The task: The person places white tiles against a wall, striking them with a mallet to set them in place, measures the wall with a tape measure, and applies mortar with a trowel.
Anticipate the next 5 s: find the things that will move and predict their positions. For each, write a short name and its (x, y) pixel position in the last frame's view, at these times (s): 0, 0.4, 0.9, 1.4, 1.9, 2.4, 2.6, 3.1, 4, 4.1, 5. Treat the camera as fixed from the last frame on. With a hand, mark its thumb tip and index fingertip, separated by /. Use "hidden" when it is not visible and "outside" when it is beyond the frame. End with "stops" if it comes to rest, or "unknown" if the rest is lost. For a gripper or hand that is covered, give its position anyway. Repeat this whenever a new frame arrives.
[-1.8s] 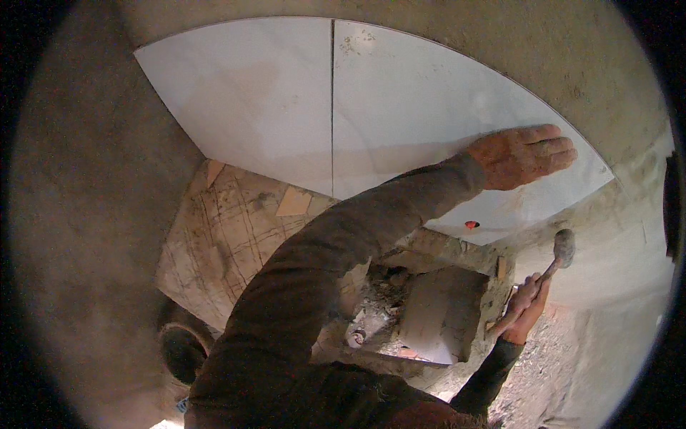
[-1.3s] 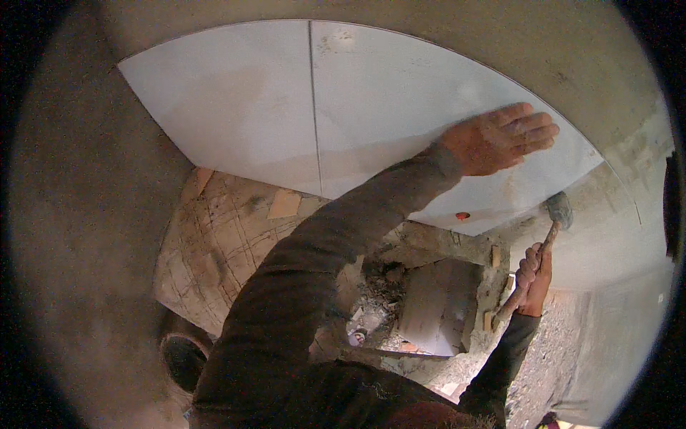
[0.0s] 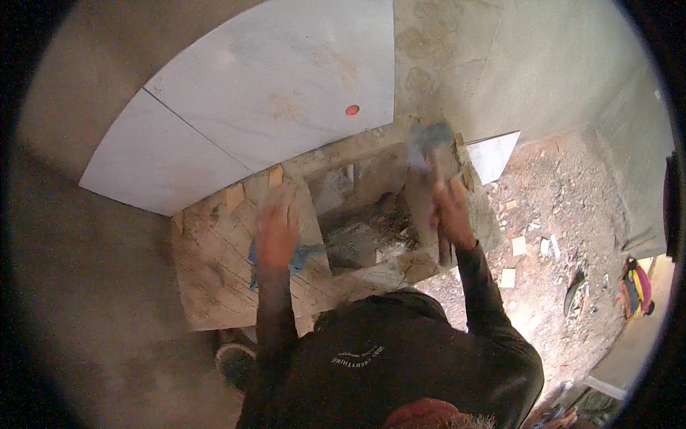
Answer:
rubber mallet with wooden handle: (437, 166) (518, 107) (434, 78) (441, 80) (438, 84) (437, 83) (431, 83) (442, 103) (356, 117) (333, 105) (366, 176)
left hand: (294, 208)/(287, 190) (327, 69)/(277, 31) (316, 73)/(270, 34) (315, 72)/(271, 32) (315, 71)/(270, 33) (316, 72)/(272, 33) (315, 75)/(270, 36) (316, 71)/(274, 32) (294, 109)/(238, 100) (297, 105)/(241, 96) (201, 59)/(165, 64)
right hand: (437, 187)/(433, 184) (506, 111)/(500, 101) (418, 71)/(432, 58) (426, 73)/(437, 57) (425, 71)/(430, 58) (415, 67)/(425, 53) (410, 69)/(416, 56) (425, 89)/(427, 77) (346, 123)/(343, 111) (323, 105)/(320, 95) (345, 179)/(345, 173)

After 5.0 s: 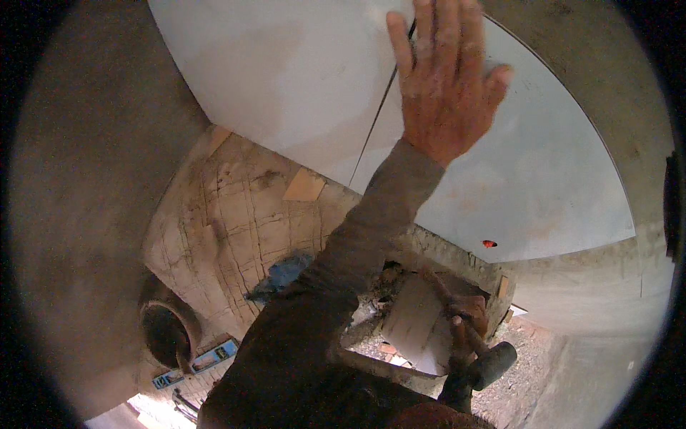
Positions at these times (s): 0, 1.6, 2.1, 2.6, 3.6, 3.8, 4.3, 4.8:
rubber mallet with wooden handle: (472, 336) (462, 328) (459, 328) (457, 331) (465, 377) (461, 387) (461, 382) (457, 383)
left hand: (500, 70)/(469, 7) outside unknown
right hand: (453, 319)/(453, 309) (445, 312)/(442, 309) (444, 312)/(440, 307) (438, 318)/(436, 311) (460, 374)/(465, 376) (460, 380)/(466, 382) (456, 377)/(465, 377) (454, 379)/(469, 375)

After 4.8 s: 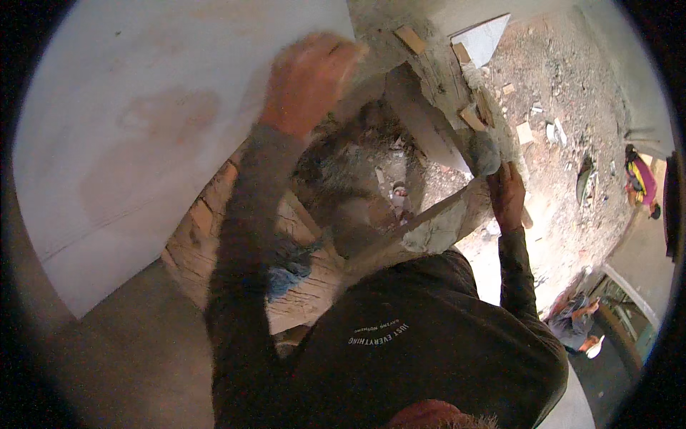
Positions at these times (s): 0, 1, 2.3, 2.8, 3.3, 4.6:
rubber mallet with wooden handle: (498, 178) (499, 64) (516, 139) (515, 152) (501, 166) (498, 157)
left hand: (347, 60)/(358, 49) (352, 7)/(351, 0) outside outside outside outside
right hand: (492, 175)/(502, 159) (536, 65)/(518, 48) (507, 144)/(513, 139) (507, 162)/(514, 144) (496, 171)/(505, 152) (344, 80)/(353, 71)

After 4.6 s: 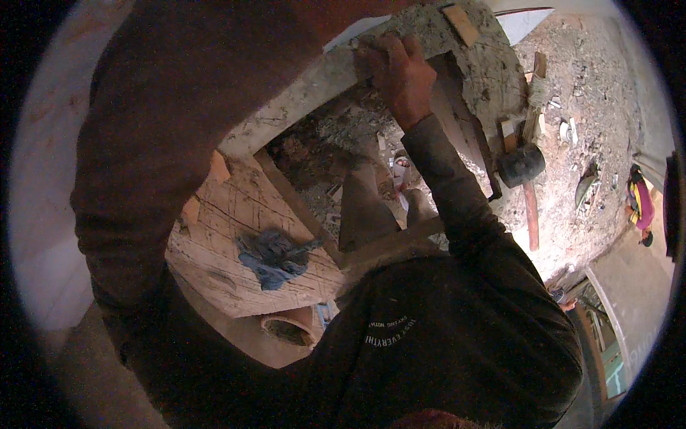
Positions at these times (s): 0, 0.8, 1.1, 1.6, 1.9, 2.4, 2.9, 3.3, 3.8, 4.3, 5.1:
rubber mallet with wooden handle: (527, 187) (527, 187) (527, 187) (527, 187) (527, 187) (527, 187) (527, 187) (527, 187) (527, 187) (527, 187) (539, 165)
left hand: outside outside outside outside (451, 62)/(442, 46) (161, 205)/(121, 225) unknown
right hand: (366, 56)/(379, 45) (363, 44)/(372, 34) (364, 46)/(370, 37) (357, 49)/(358, 30) (380, 10)/outside (389, 22)/(390, 11) (471, 117)/(472, 108) (455, 116)/(451, 108) (408, 145)/(400, 136) (449, 163)/(444, 154) (534, 177)/(542, 168)

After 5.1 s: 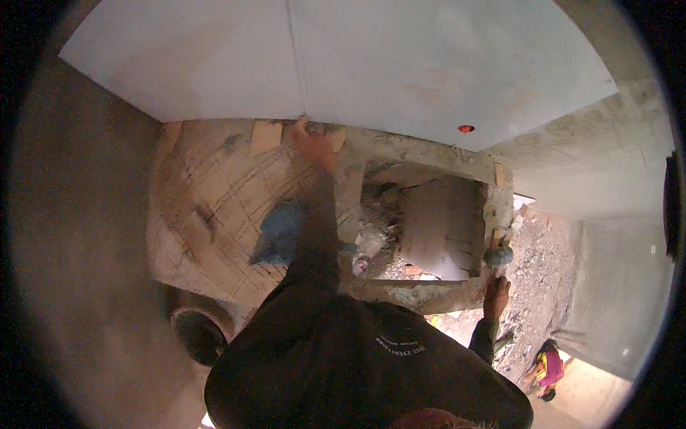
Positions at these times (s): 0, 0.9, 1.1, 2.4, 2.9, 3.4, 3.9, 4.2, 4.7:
rubber mallet with wooden handle: (498, 272) (381, 189) (367, 201) (413, 182) (459, 227) (469, 234) (491, 241) (531, 266) (515, 286)
left hand: (311, 129)/(304, 119) (304, 135)/(298, 122) (304, 132)/(303, 124) (314, 135)/(307, 122) (320, 132)/(304, 120) (324, 14)/(269, 24) (526, 66)/(559, 45) (506, 128)/(525, 124) (362, 294)/(365, 280)
right hand: (492, 282)/(499, 277) (386, 223)/(385, 197) (384, 236)/(372, 205) (415, 216)/(416, 192) (450, 252)/(452, 241) (456, 263)/(457, 250) (473, 261)/(474, 249) (513, 278)/(512, 266) (502, 294)/(498, 284)

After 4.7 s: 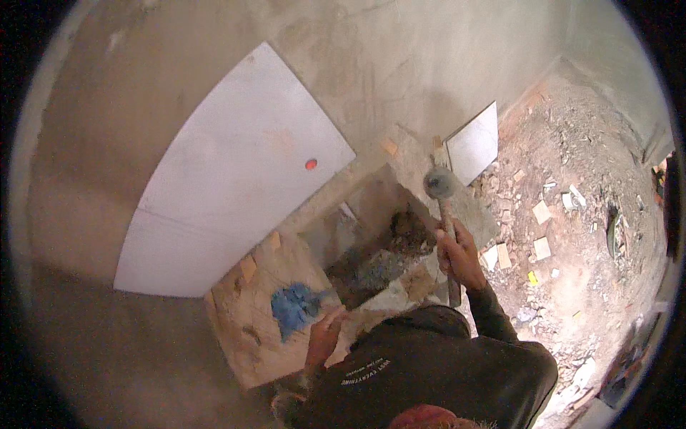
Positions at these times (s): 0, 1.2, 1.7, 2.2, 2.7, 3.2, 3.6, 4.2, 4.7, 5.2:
rubber mallet with wooden handle: (445, 212) (485, 303) (479, 274) (492, 175) (455, 210) (397, 270) (345, 325) (316, 324) (313, 339) (313, 339)
left hand: (340, 316)/(342, 305) (439, 402)/(432, 396) (440, 373)/(429, 369) (375, 348)/(367, 341) (391, 305)/(376, 303) (385, 295)/(385, 274) (337, 321)/(321, 329) (321, 317)/(306, 324) (426, 373)/(415, 383) (369, 417)/(353, 423)
right hand: (442, 230)/(438, 225) (495, 321)/(492, 311) (494, 292)/(487, 279) (510, 197)/(502, 187) (477, 223)/(447, 205) (440, 270)/(410, 259) (462, 233)/(460, 225) (457, 183)/(455, 182) (474, 213)/(468, 214) (464, 240)/(460, 240)

